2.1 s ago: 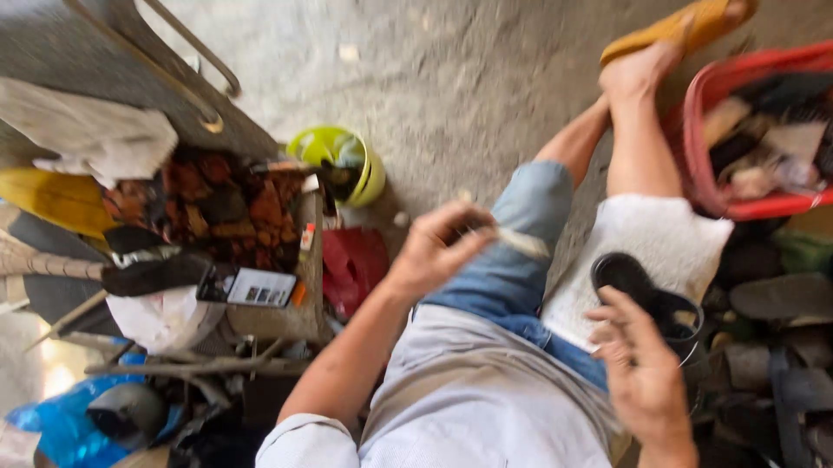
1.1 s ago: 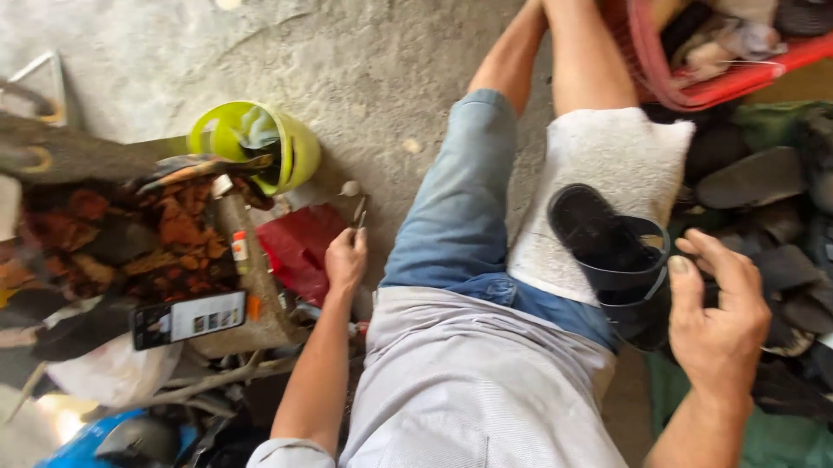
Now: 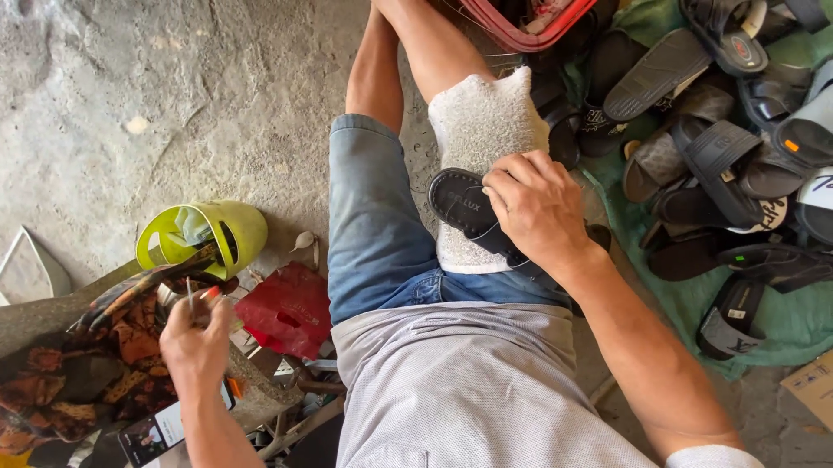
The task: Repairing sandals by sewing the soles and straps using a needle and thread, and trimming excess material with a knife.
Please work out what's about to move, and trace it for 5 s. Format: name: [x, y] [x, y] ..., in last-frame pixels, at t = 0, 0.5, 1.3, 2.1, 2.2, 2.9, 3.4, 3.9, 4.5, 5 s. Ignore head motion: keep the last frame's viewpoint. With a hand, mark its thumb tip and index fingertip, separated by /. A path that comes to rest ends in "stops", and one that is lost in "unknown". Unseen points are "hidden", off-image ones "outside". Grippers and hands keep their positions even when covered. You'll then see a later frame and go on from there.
black cross-strap sandal with stitched edge: [488, 218] [493, 215] [517, 222] [495, 215] [493, 214] [507, 212] [499, 221] stops
lighter with orange-red top: [208, 302] [421, 209] [455, 190] [449, 217] [448, 217] [473, 222] [475, 226] [477, 230] [474, 236] [454, 222]
small thin-bladed knife: [190, 296] [288, 257] [467, 184] [439, 199] [440, 201] [456, 222] [452, 213] [459, 211] [457, 210] [463, 222]
left hand: [224, 305]/[213, 306] [447, 221]/[447, 190] [465, 199]/[461, 180] [468, 225]/[460, 238] [468, 226]/[461, 236] [481, 231]/[487, 218] [471, 217]/[478, 228] [480, 213]/[483, 253] [474, 213]/[479, 249] [494, 230]/[450, 222]
right hand: [487, 185]/[489, 184] [493, 191]/[495, 188] [548, 171]/[535, 156] [476, 207]/[479, 193] [481, 200]/[482, 196] [516, 236]/[515, 233] [500, 255]/[501, 255] [493, 255]/[493, 254] stops

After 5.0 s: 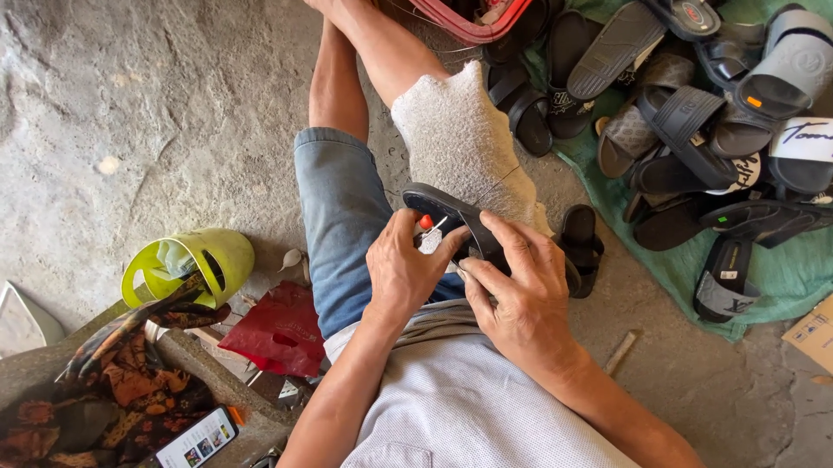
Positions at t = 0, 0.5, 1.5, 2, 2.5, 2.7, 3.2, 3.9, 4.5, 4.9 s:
black cross-strap sandal with stitched edge: [471, 227] [472, 228] [456, 220] [458, 208] [488, 170] [480, 173] [416, 215] [467, 216] [453, 186] [448, 183]
lighter with orange-red top: [426, 229] [379, 213] [340, 222] [327, 218] [336, 209] [356, 198] [388, 260] [414, 228] hidden hidden
small thin-bladed knife: [436, 226] [358, 201] [319, 227] [307, 226] [313, 214] [325, 207] hidden hidden [449, 200] [454, 198]
left hand: [467, 231]/[424, 228] [414, 215]/[403, 208] [358, 224]/[361, 219] [345, 220]/[353, 208] [354, 197]/[360, 183] [376, 193]/[385, 169] [432, 270]/[403, 265] [446, 237]/[427, 223] [460, 194]/[466, 238] [463, 193]/[464, 240]
right hand: [466, 264]/[466, 263] [483, 255]/[481, 254] [602, 224]/[595, 233] [642, 226]/[564, 196] [585, 227]/[569, 194] [561, 253]/[561, 214] [492, 259]/[481, 224] [509, 252]/[496, 253] [497, 208]/[487, 211] [490, 227]/[486, 227]

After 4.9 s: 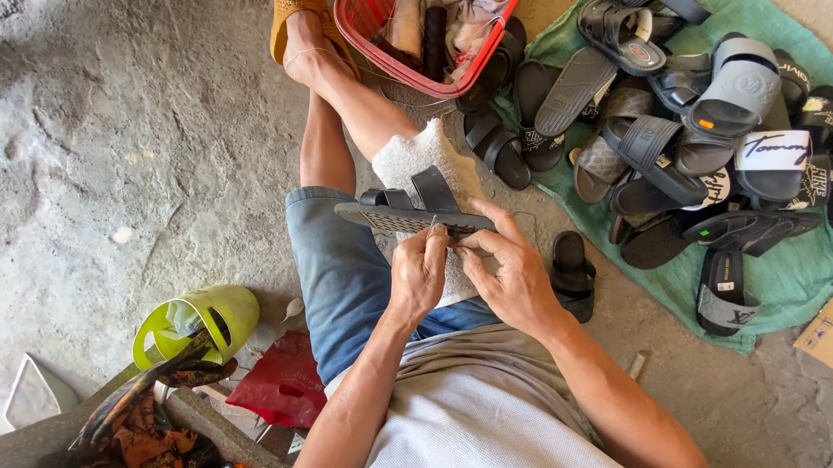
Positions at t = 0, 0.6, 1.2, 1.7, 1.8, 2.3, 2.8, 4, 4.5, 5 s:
black cross-strap sandal with stitched edge: [423, 214] [426, 216] [410, 238] [395, 258] [398, 258] [566, 146] [523, 218] [496, 266] [496, 266] [487, 263]
black cross-strap sandal: [571, 274] [571, 274] [571, 274] [571, 274] [571, 274] [571, 274] [571, 274] [571, 274] [546, 248] [490, 224]
lighter with orange-red top: hidden hidden hidden [283, 271] [280, 266] [275, 261] [272, 266] [263, 271] [277, 271] [374, 266]
small thin-bladed knife: [431, 227] hidden hidden [258, 277] [252, 273] [258, 260] [257, 267] [247, 272] hidden hidden
left hand: [438, 222]/[445, 265] [421, 230]/[437, 258] [303, 235]/[322, 238] [310, 269]/[297, 240] [309, 262]/[292, 228] [296, 253]/[292, 240] [290, 252]/[291, 254] [279, 259]/[279, 263] [294, 257]/[293, 258] [406, 274]/[395, 244]
right hand: [463, 251]/[461, 251] [469, 249]/[463, 256] [507, 235]/[494, 240] [490, 244]/[477, 242] [497, 249]/[476, 247] [604, 214]/[598, 219] [555, 261]/[553, 272] [533, 298]/[532, 301] [545, 253]/[543, 266] [464, 282]/[473, 270]

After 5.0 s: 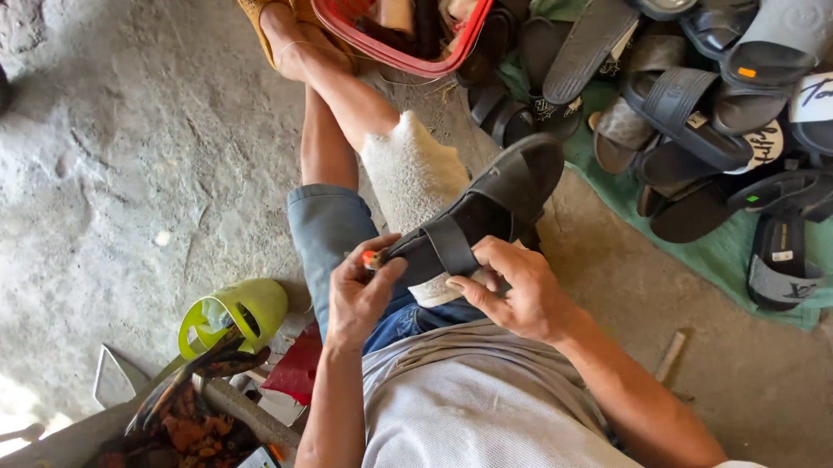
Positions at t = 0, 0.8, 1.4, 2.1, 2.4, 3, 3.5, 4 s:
black cross-strap sandal with stitched edge: [513, 243] [506, 236] [509, 226] outside stops
black cross-strap sandal: [475, 214] [355, 232] [355, 228] [360, 233] [367, 238] [412, 236] [453, 247] [496, 256]
lighter with orange-red top: [371, 260] [295, 282] [292, 272] [291, 273] [295, 277] [312, 253] [328, 300] [339, 318]
small thin-bladed knife: hidden hidden hidden hidden [278, 282] [300, 249] [319, 265] [325, 264]
left hand: [404, 268]/[393, 236] [305, 289]/[301, 278] [303, 282]/[303, 266] [307, 280]/[310, 264] [313, 285]/[317, 269] [343, 257]/[352, 243] [374, 277]/[375, 250] [394, 282]/[397, 250]
right hand: [458, 277]/[467, 264] [511, 249]/[509, 255] [533, 239]/[528, 243] [525, 19]/[511, 17] [448, 92]/[464, 77] [529, 156]/[517, 160] outside unknown

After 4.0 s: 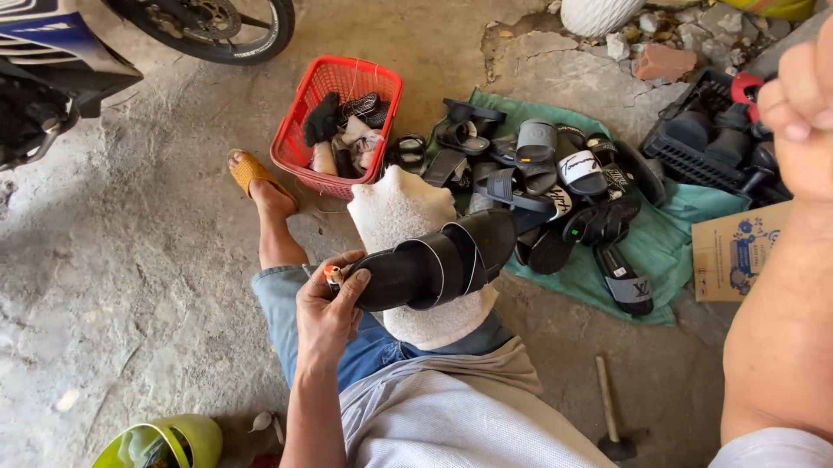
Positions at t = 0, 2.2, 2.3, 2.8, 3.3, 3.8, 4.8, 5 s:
black cross-strap sandal: [429, 264] [436, 239] [436, 239] [436, 239] [431, 234] [520, 213] [505, 215] [522, 212]
lighter with orange-red top: [333, 276] outside stops
small thin-bladed knife: [308, 272] [215, 463] [233, 447] hidden hidden hidden hidden [337, 383]
white cigarette: hidden hidden hidden hidden hidden [302, 411] [327, 407] [327, 366]
left hand: [363, 276]/[361, 257] [227, 463]/outside [246, 449]/[237, 456] [256, 423]/[253, 428] [297, 391]/[293, 385] [331, 407]/[329, 406] [340, 415]/[338, 420] [339, 374]/[337, 375]

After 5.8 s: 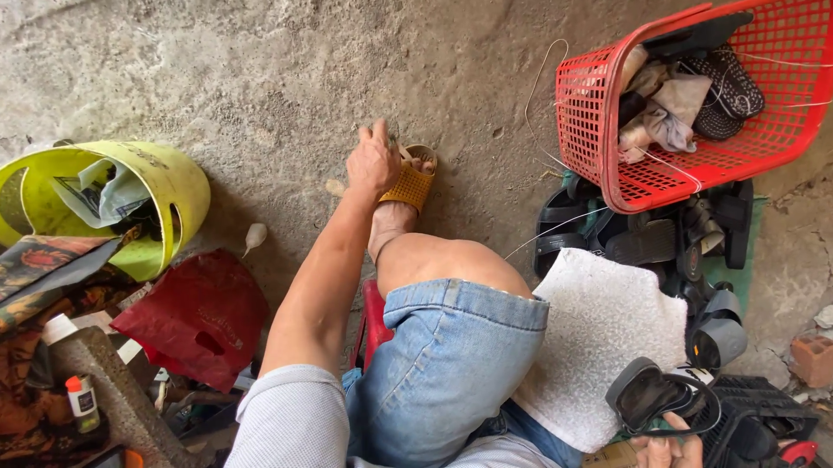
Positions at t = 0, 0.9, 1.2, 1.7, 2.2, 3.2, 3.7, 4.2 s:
black cross-strap sandal: [660, 400] [645, 392] [597, 361] [569, 379] [652, 401] [634, 386] [642, 381] [540, 427]
small thin-bladed knife: hidden hidden [343, 120] [549, 368] [648, 448] [698, 406] [697, 402] hidden
left hand: [394, 143]/[384, 125] [381, 166]/[388, 150] [325, 159]/[334, 141] [543, 384]/[557, 348] outside/[653, 455] [653, 427]/[702, 413] [652, 425]/[699, 410] [593, 444]/[642, 418]
right hand: [660, 437]/[669, 420] [651, 435]/[666, 411] [663, 441]/[669, 413] outside/[640, 404] [721, 466]/[710, 464] [712, 455]/[695, 434] [681, 437]/[685, 400] outside

